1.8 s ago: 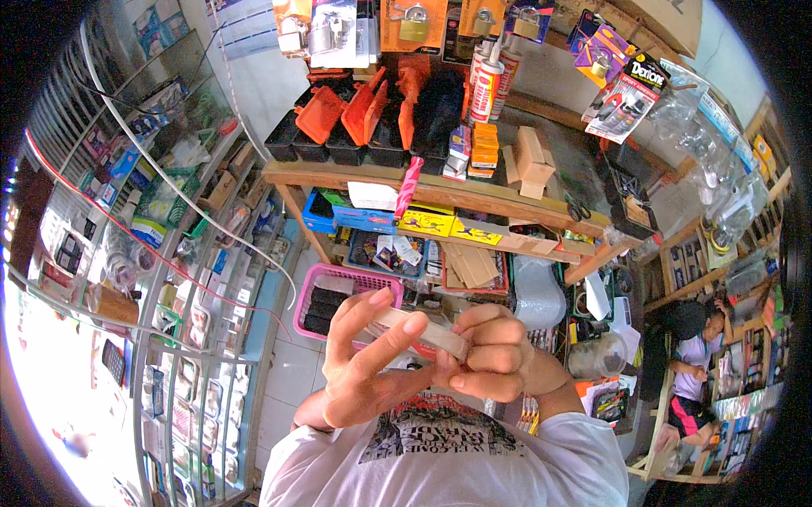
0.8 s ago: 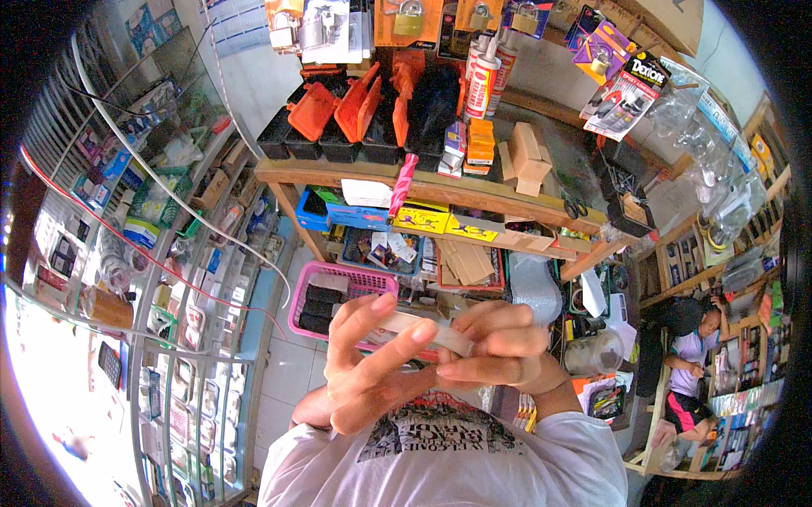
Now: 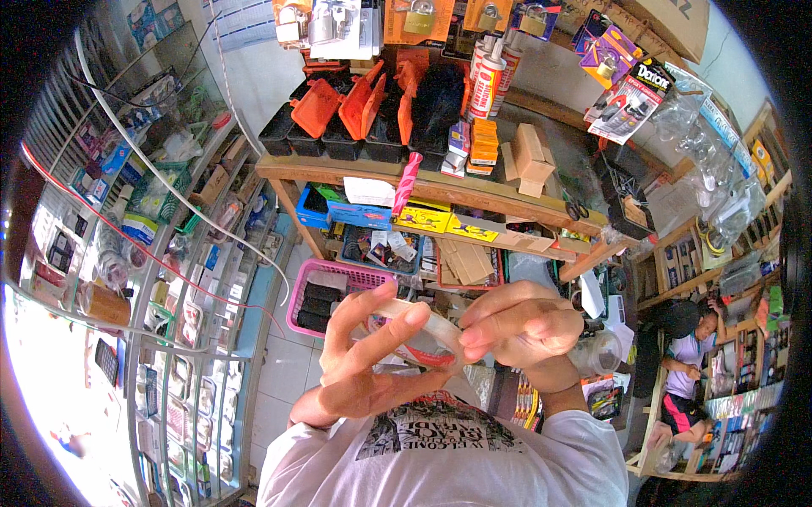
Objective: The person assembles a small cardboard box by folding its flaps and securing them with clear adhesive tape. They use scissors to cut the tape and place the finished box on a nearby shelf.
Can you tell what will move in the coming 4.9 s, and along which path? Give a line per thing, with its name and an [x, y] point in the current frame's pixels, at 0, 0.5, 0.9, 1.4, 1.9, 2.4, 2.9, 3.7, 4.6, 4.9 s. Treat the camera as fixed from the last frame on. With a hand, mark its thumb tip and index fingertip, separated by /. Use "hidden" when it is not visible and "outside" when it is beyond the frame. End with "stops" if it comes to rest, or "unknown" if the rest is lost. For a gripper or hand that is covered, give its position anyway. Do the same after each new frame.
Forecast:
roll of clear tape: [421, 333] [410, 312] [414, 382] [421, 389] [418, 387] [412, 388] [405, 387] [425, 384] stops
black-handled scissors: [574, 205] [574, 205] [574, 205] [574, 205] [574, 205] [574, 205] [581, 202] [487, 375] [463, 368] [464, 361]
left hand: [453, 360]/[421, 321] [443, 341]/[402, 275] [433, 380]/[426, 355] [434, 380]/[428, 360] [427, 367]/[427, 364] [419, 367]/[415, 364] [411, 365]/[409, 361] [362, 306]/[428, 362] [358, 301]/[432, 353] [372, 310]/[431, 324]
right hand: [461, 350]/[517, 324] [447, 291]/[476, 288] [435, 344]/[447, 337] [436, 353]/[445, 335] [442, 349]/[440, 321] [582, 210]/[585, 197] [587, 216]/[595, 200] [512, 408]/[481, 375] [490, 393]/[457, 370] [492, 386]/[459, 363]

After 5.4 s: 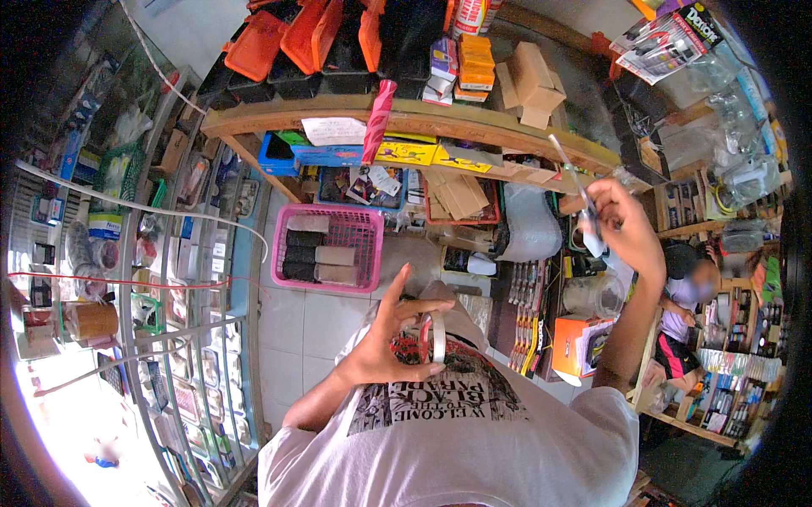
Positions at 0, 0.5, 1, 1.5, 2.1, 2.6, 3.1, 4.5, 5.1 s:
roll of clear tape: [434, 338] [499, 280] [566, 229] [598, 221] [601, 220] [596, 228] [583, 233] [586, 132] [601, 133]
black-handled scissors: [585, 203] [596, 138] stops
left hand: [440, 373]/[403, 266] [491, 329]/[397, 220] [539, 286]/[525, 122] [562, 278]/[621, 138] [568, 276]/[617, 138] [561, 283]/[616, 155] [563, 280]/[597, 142] [514, 140]/[550, 141] [560, 190]/[563, 154]
right hand: [581, 227]/[590, 193] [591, 143]/[608, 144] [591, 142]/[598, 135] [588, 231]/[596, 165] [591, 233]/[612, 165] [595, 238]/[620, 171] [592, 236]/[641, 214] [584, 156]/[586, 139] [573, 165]/[574, 144]

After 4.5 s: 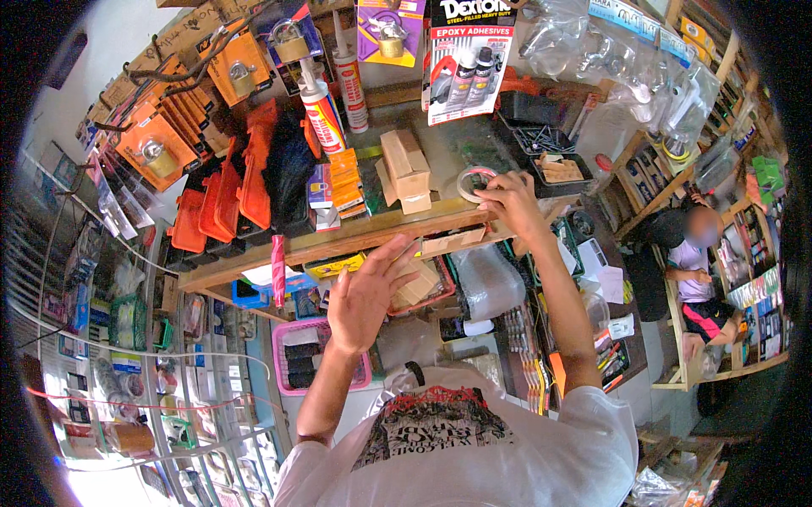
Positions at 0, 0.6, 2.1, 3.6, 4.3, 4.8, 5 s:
small cardboard box: [405, 169] [405, 169] [406, 165] [411, 169] [411, 168] [406, 159] [435, 199]
left hand: [342, 269]/[403, 236] [398, 290]/[422, 239] [408, 196]/[411, 169] [409, 192]/[414, 178] [422, 187]/[414, 181] [409, 175]/[408, 173] [419, 226]/[419, 223]
right hand: [486, 207]/[480, 190] [435, 245]/[442, 218] [460, 188]/[435, 177] [471, 185]/[435, 190] [476, 246]/[457, 243] [494, 251]/[477, 244] [495, 228]/[470, 224]

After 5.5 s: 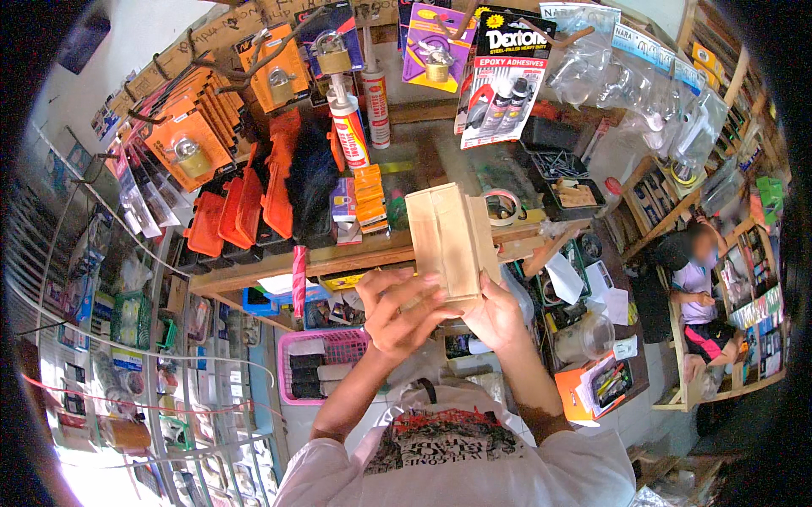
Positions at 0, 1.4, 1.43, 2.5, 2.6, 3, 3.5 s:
small cardboard box: [450, 241] [427, 188] [429, 189] [436, 202] [436, 202] hidden hidden
left hand: [453, 311]/[438, 292] [378, 362]/[371, 349] [376, 364]/[370, 351] [399, 469]/[400, 472] [405, 470]/[407, 473] [400, 443]/[402, 442] [400, 435]/[402, 436]
right hand: [486, 271]/[459, 249] [455, 208]/[443, 191] [455, 207]/[444, 188] [396, 379]/[399, 373] [388, 368]/[390, 364] [332, 301]/[329, 293] [338, 312]/[321, 293]

